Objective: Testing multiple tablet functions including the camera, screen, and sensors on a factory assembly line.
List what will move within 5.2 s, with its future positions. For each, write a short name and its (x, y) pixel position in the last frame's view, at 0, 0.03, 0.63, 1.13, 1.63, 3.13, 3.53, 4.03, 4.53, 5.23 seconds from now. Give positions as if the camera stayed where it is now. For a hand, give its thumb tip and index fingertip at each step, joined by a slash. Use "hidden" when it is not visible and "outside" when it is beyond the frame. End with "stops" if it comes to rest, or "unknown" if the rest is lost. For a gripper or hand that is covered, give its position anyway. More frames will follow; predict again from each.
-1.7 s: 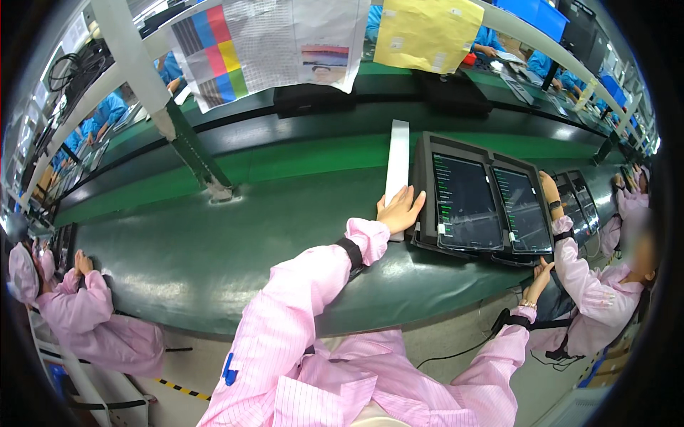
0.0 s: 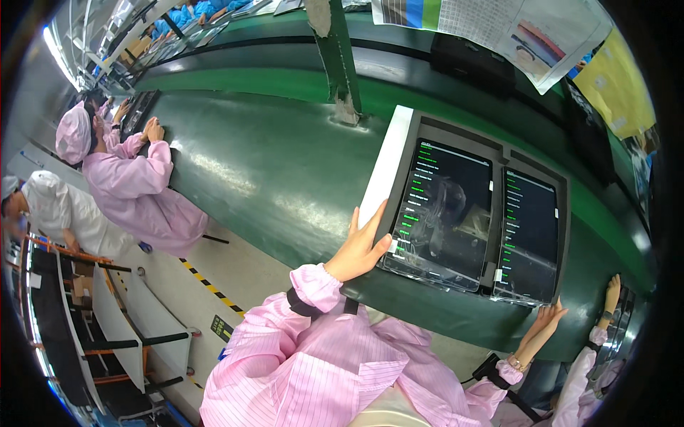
white foam strip: (385, 171) (385, 171) (396, 144) (396, 144) (396, 144) (396, 144) (372, 178) (390, 184) (488, 232) (545, 251)
left hand: (391, 240)/(383, 201) (390, 240)/(383, 200) (408, 197)/(418, 160) (409, 194)/(416, 162) (369, 218)/(379, 194) (368, 325)/(355, 315) (361, 243)/(340, 214) (371, 259)/(362, 215) (377, 264)/(387, 245) (450, 308)/(469, 290)
right hand: (567, 311)/(558, 292) (566, 310)/(558, 291) (562, 314)/(551, 296) (576, 270)/(581, 248) (523, 228)/(522, 203) (502, 256)/(511, 220) (436, 290)/(427, 279) (391, 292)/(386, 271) (479, 301)/(467, 293) (542, 316)/(545, 295)

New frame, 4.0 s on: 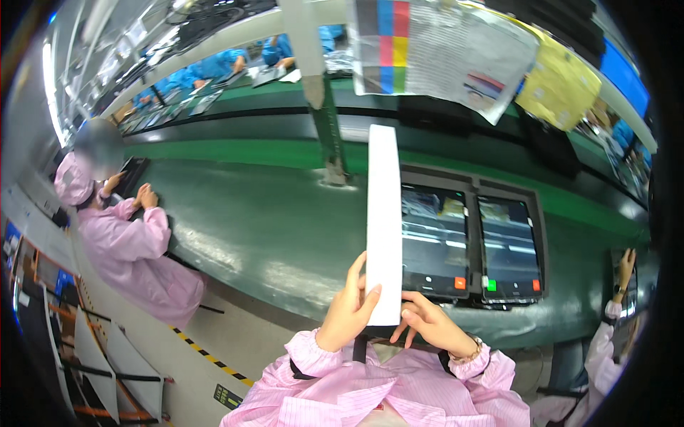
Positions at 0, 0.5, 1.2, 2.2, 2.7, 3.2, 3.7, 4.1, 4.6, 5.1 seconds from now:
white foam strip: (385, 224) (472, 244) (526, 244) (564, 234) (543, 237) stops
left hand: (380, 289)/(366, 255) (386, 292)/(392, 274) (458, 315)/(469, 294) (443, 288)/(454, 264) (401, 218)/(404, 202) (377, 234)/(379, 213) (344, 255)/(344, 232) (356, 262)/(359, 238) (377, 258)/(386, 236) (376, 279)/(379, 256)
right hand: (403, 313)/(394, 299) (481, 303)/(469, 301) (542, 298)/(539, 282) (572, 294)/(571, 282) (554, 299)/(557, 290) (514, 236)/(508, 213) (481, 243)/(480, 233) (472, 215)/(468, 224) (474, 225)/(462, 218) (505, 173)/(495, 154)

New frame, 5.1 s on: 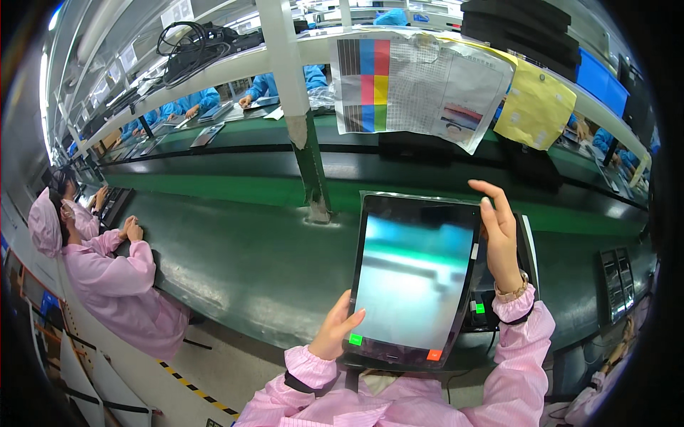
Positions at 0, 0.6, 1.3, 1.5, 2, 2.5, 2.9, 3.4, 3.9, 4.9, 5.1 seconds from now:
black tablet: (411, 280) (393, 259) (395, 168) (394, 157) (394, 156) (403, 204) (406, 213) (408, 198) (397, 197) (393, 199) (393, 202)
left hand: (364, 312)/(366, 290) (354, 293)/(355, 272) (357, 222)/(359, 203) (357, 217)/(356, 196) (357, 215)/(357, 197) (353, 193)/(360, 196) (357, 206)/(357, 193) (361, 290)/(343, 244) (354, 289)/(331, 246) (351, 288)/(327, 246) (343, 281)/(323, 243)
right hand: (484, 201)/(474, 183) (460, 228)/(434, 227) (452, 139)/(435, 139) (449, 132)/(432, 133) (451, 133)/(434, 132) (463, 179)/(449, 184) (471, 190)/(459, 198) (483, 187)/(464, 174) (480, 181)/(456, 179) stops

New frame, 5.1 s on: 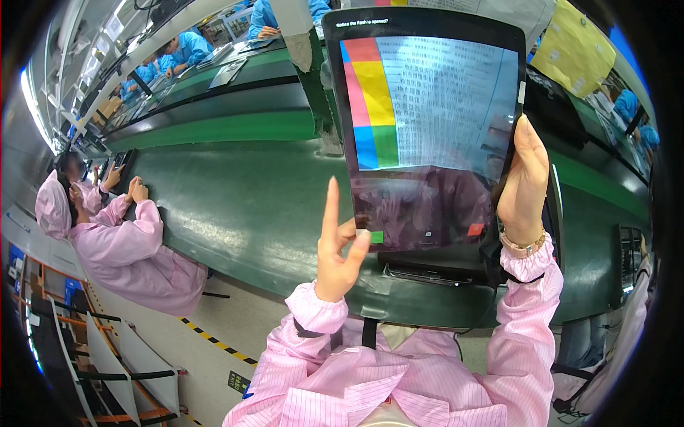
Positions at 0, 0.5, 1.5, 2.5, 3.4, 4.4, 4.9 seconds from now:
black tablet: (425, 131) (439, 187) (467, 239) (441, 211) stops
black tablet: (532, 219) (532, 219) (532, 219) (529, 219) (454, 204) (415, 163) (424, 84)
left hand: (364, 228)/(339, 181) (363, 197)/(388, 196) (411, 228)/(426, 233) (413, 175)/(403, 140) (413, 214)/(415, 195) (367, 195)/(368, 171) (381, 160)/(383, 138)
right hand: (528, 118)/(499, 107) (515, 170)/(503, 171) (627, 207)/(614, 181) (568, 263)/(541, 275) (483, 275)/(482, 246) (493, 135)/(463, 129) (500, 55)/(476, 49)

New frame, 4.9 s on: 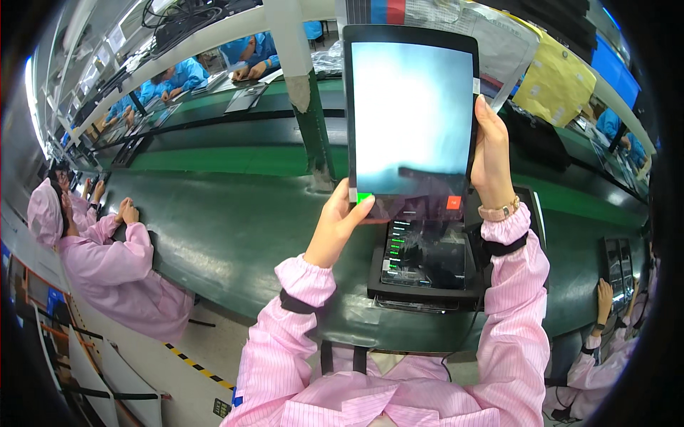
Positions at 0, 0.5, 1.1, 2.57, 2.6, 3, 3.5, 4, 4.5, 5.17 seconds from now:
black tablet: (411, 126) (410, 116) (422, 188) (424, 191) (424, 191) (422, 190) (424, 190) (425, 209) (475, 247) (512, 238)
left hand: (370, 199)/(372, 178) (371, 182)/(372, 165) (373, 174)/(380, 167) (374, 289)/(345, 230) (374, 289)/(346, 230) (373, 289)/(343, 230) (373, 288)/(342, 230) (367, 268)/(368, 235) (420, 267)/(431, 256) (484, 227)/(493, 231)
right hand: (482, 98)/(460, 93) (476, 88)/(457, 83) (496, 163)/(474, 158) (513, 173)/(487, 168) (513, 172)/(487, 167) (511, 171)/(486, 167) (513, 172)/(487, 163) (506, 190)/(483, 184) (579, 197)/(553, 172) (579, 262)/(568, 252)

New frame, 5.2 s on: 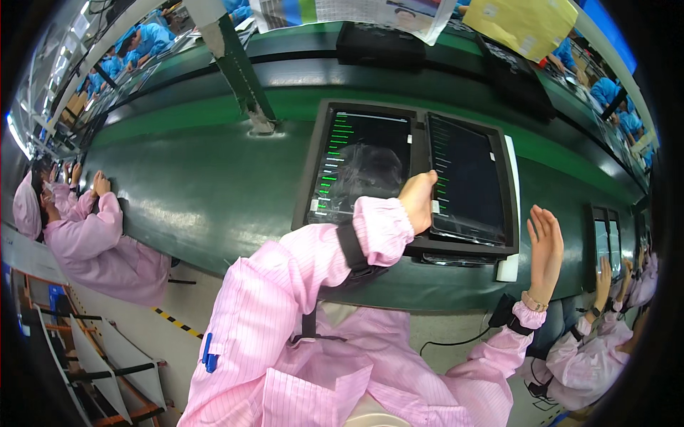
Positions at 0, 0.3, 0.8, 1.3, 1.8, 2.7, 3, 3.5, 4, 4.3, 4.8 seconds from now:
black foam tray: (420, 179) (417, 179) (414, 174) (409, 80) (398, 74) (379, 76) (363, 78) stops
black tablet: (363, 165) (367, 180) (363, 172) (364, 74) (365, 69) (349, 71) (330, 73) stops
black tablet: (467, 181) (460, 179) (444, 171) (446, 69) (432, 70) (411, 75) (399, 80) stops
left hand: (437, 168)/(450, 173) (392, 152)/(390, 135) (319, 177)/(306, 170) (320, 72)/(310, 73) (329, 73)/(320, 71) (325, 87)/(320, 78) (395, 158)/(397, 145) (409, 161)/(401, 144) (411, 158)/(403, 140) (407, 161)/(397, 139) (322, 260)/(335, 240)
right hand: (559, 223)/(545, 209) (518, 220)/(521, 211) (514, 206)/(519, 205) (504, 100)/(510, 99) (475, 91)/(483, 94) (471, 120)/(478, 122) (503, 169)/(502, 168) (496, 168)/(494, 166) (490, 168)/(495, 167) (492, 171)/(498, 165) (489, 253)/(497, 234)

